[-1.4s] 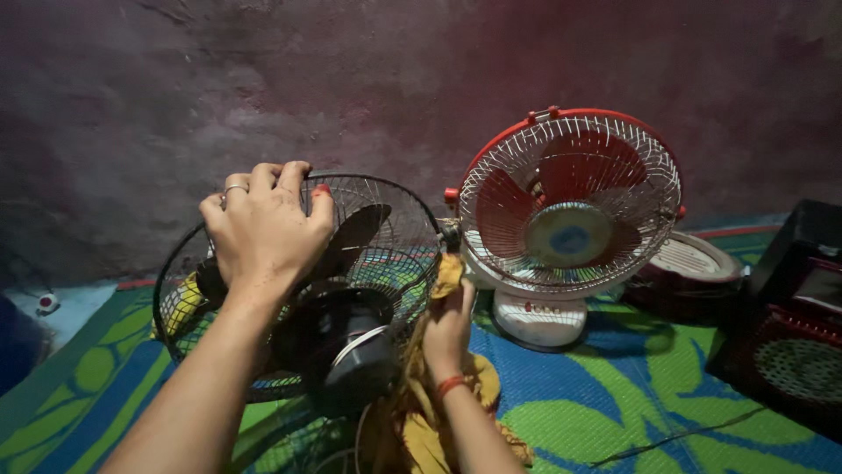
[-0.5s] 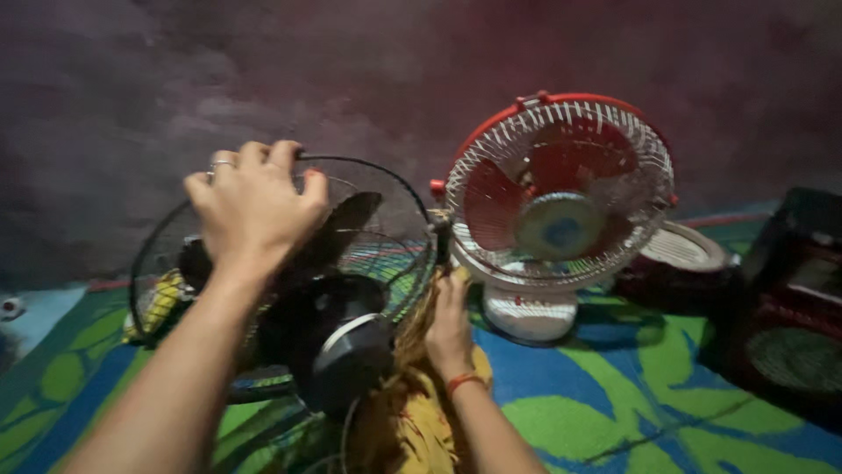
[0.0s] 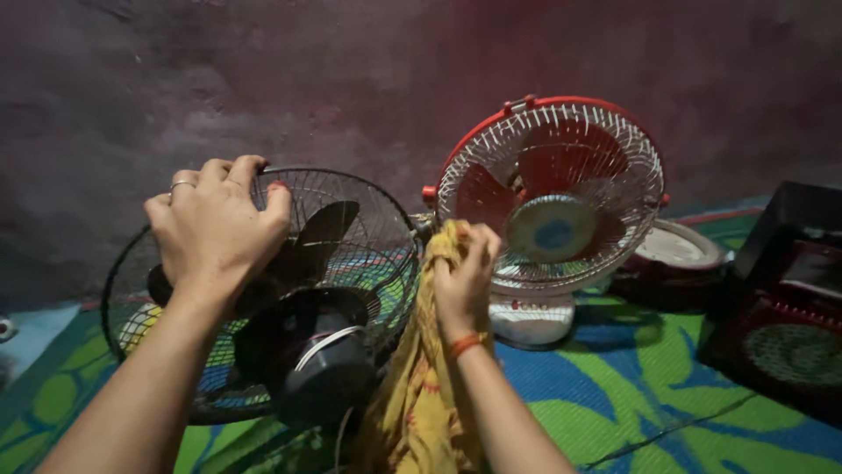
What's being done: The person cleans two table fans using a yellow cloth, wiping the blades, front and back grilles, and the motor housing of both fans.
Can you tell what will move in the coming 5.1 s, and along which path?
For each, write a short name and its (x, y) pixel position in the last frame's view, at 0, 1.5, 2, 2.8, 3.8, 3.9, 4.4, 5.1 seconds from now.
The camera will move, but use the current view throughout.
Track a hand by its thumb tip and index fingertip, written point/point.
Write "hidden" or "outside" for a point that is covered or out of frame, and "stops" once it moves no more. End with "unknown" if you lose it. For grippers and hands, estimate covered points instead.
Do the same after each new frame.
black table fan: (276, 309) (278, 310) (267, 311) (276, 313) (270, 314) (271, 311) (264, 318) (300, 306)
yellow cloth: (421, 369) (429, 290) (404, 281) (401, 298) (406, 403) (403, 393) (366, 276) (390, 337)
left hand: (276, 190)/(253, 161) (287, 175)/(270, 157) (253, 156)/(254, 164) (201, 217)/(210, 172) (216, 229)/(211, 177) (220, 230)/(216, 178) (227, 227)/(220, 186) (266, 207)/(250, 166)
right hand: (447, 257)/(466, 231) (308, 214)/(314, 153) (286, 197)/(280, 152) (311, 259)/(306, 224) (319, 341)/(325, 307) (307, 313)/(302, 283) (226, 197)/(200, 144) (331, 166)/(313, 132)

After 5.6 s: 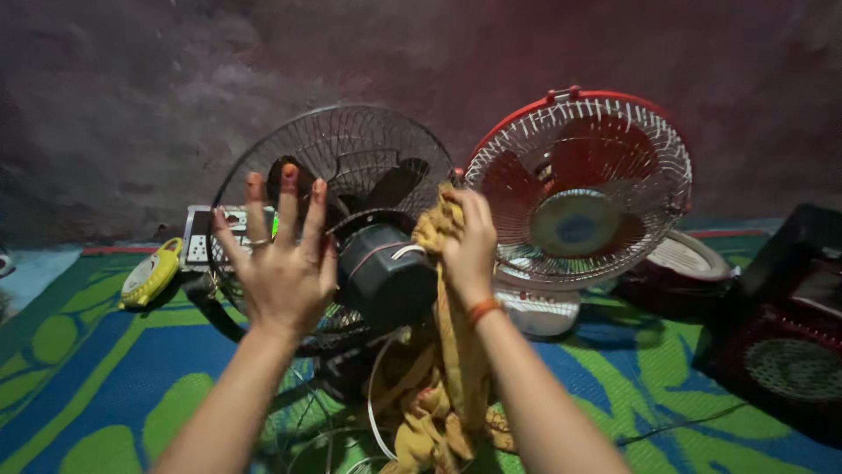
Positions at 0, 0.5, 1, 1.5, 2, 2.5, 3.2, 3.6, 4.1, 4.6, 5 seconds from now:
black table fan: (362, 244) (361, 233) (364, 246) (351, 231) (352, 235) (359, 244) (364, 237) (365, 223) (350, 234) (348, 234) (360, 235)
yellow cloth: (447, 355) (433, 380) (433, 378) (430, 372) (426, 378) (417, 376) (430, 410) (433, 407) (440, 385) (449, 383) (456, 378)
left hand: (334, 240)/(324, 182) (344, 297)/(332, 242) (327, 277)/(322, 233) (327, 306)/(309, 257) (339, 303)/(312, 260) (341, 316)/(322, 266) (337, 319)/(325, 272) (369, 369)/(362, 325) (382, 365)/(369, 319) (393, 402)/(376, 341) (384, 346)/(351, 317)
right hand: (446, 231)/(450, 196) (350, 334)/(366, 306) (312, 302)/(318, 285) (325, 343)/(330, 314) (298, 329)/(297, 296) (292, 335)/(277, 313) (392, 350)/(377, 335) (391, 343)/(380, 322) (377, 338)/(381, 315) (370, 342)/(388, 314) (383, 323)/(393, 306)

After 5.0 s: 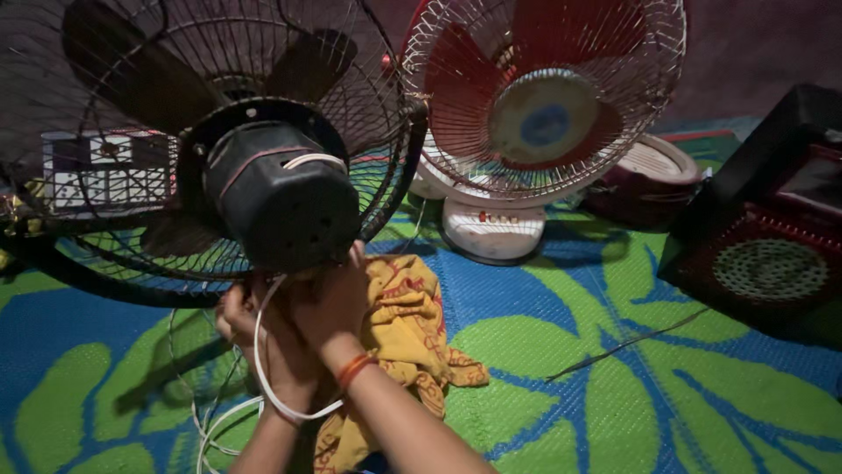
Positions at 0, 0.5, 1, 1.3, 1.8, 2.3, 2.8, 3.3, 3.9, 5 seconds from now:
black table fan: (257, 158) (251, 159) (258, 164) (260, 165) (255, 152) (246, 145) (191, 149) (172, 180) (17, 304) (12, 273)
yellow cloth: (401, 329) (406, 331) (385, 362) (383, 312) (384, 349) (382, 333) (373, 348) (398, 350) (241, 307) (261, 276)
left hand: (311, 300)/(260, 268) (307, 317)/(269, 270) (315, 336)/(277, 277) (306, 350)/(272, 277) (169, 272)/(151, 227) (54, 8)/outside (45, 62)/outside (82, 186)/outside outside outside
right hand: (300, 272)/(310, 248) (305, 258)/(330, 229) (363, 237)/(367, 216) (419, 183)/(428, 165) (359, 204)/(351, 208) (357, 197)/(354, 162) (338, 191)/(384, 149) (373, 175)/(392, 151) outside outside

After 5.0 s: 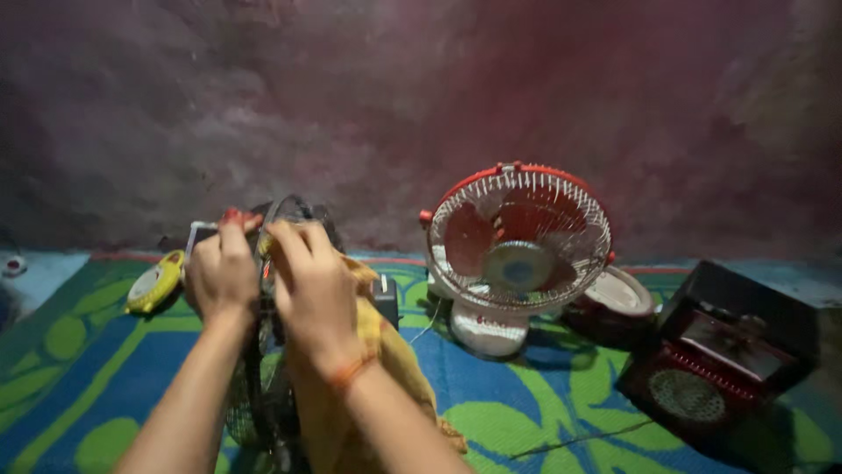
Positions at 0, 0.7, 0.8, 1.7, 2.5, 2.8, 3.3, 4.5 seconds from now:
black table fan: (270, 336) (303, 317) (301, 311) (298, 337) (262, 328) (212, 371) (270, 345) (295, 330)
yellow cloth: (382, 362) (381, 418) (386, 405) (403, 402) (468, 368) (353, 332) (363, 393) (366, 371)
left hand: (230, 212)/(249, 221) (273, 233)/(286, 213) (270, 237)/(285, 218) (295, 281)/(270, 252) (231, 249)/(210, 245) (224, 256)/(216, 248) (250, 256)/(242, 253) (312, 236)/(297, 208)
right hand: (278, 260)/(270, 230) (275, 428)/(274, 413) (242, 427)/(272, 368) (391, 382)/(396, 323) (509, 289)/(522, 264) (244, 275)/(249, 239) (410, 317)/(401, 315) (382, 226)/(390, 221)

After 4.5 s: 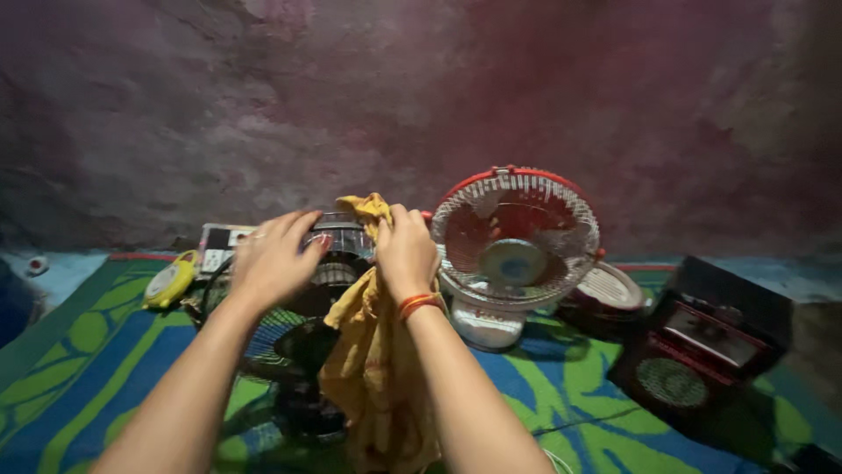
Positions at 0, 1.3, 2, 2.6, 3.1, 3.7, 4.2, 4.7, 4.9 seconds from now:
black table fan: (309, 316) (306, 300) (309, 305) (322, 301) (333, 301) (327, 296) (323, 299) (321, 300) (321, 293)
yellow cloth: (375, 349) (364, 346) (377, 343) (385, 360) (392, 402) (379, 393) (342, 375) (365, 376) (364, 374)
left hand: (320, 231)/(306, 207) (235, 237)/(256, 228) (229, 246)/(255, 240) (238, 239)/(257, 231) (248, 253)/(255, 239) (250, 256)/(251, 239) (255, 257)/(250, 238) stops
right hand: (383, 218)/(390, 214) (396, 230)/(397, 222) (416, 256)/(418, 248) (438, 291)/(448, 287) (343, 425)/(337, 399) (294, 390)/(283, 376) (382, 321)/(392, 308) (344, 342)/(361, 334) (334, 324)/(355, 320)

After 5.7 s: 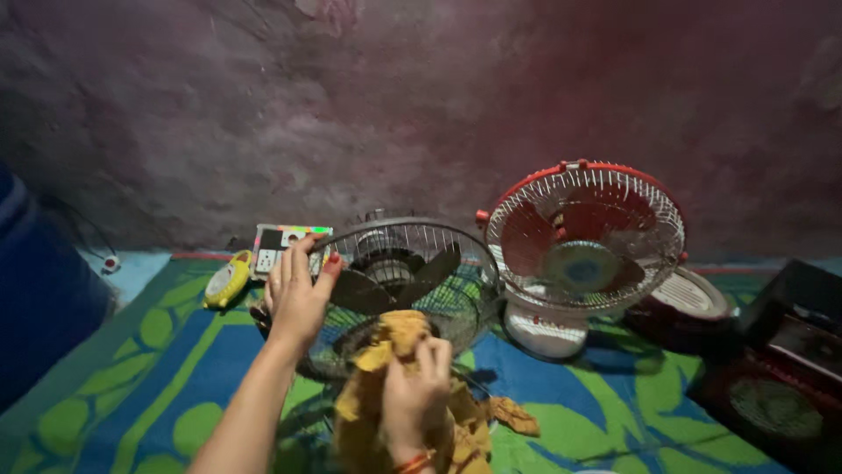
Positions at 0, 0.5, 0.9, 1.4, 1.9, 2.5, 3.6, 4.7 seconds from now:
black table fan: (392, 300) (396, 303) (401, 295) (395, 281) (399, 274) (404, 271) (245, 366) (276, 386)
yellow cloth: (382, 388) (393, 402) (412, 398) (413, 379) (426, 359) (442, 345) (403, 355) (407, 420)
left hand: (339, 261)/(317, 238) (336, 258)/(316, 237) (345, 252)/(321, 230) (344, 249)/(323, 228) (395, 268)/(352, 215) (404, 251)/(366, 199) (233, 395)/(162, 402) (235, 445)/(167, 405)
right hand: (394, 355)/(400, 341) (397, 385)/(400, 372) (447, 359)/(454, 342) (395, 323)/(406, 312) (417, 305)/(430, 264) (454, 291)/(490, 261) (306, 373)/(297, 348) (318, 461)/(373, 382)

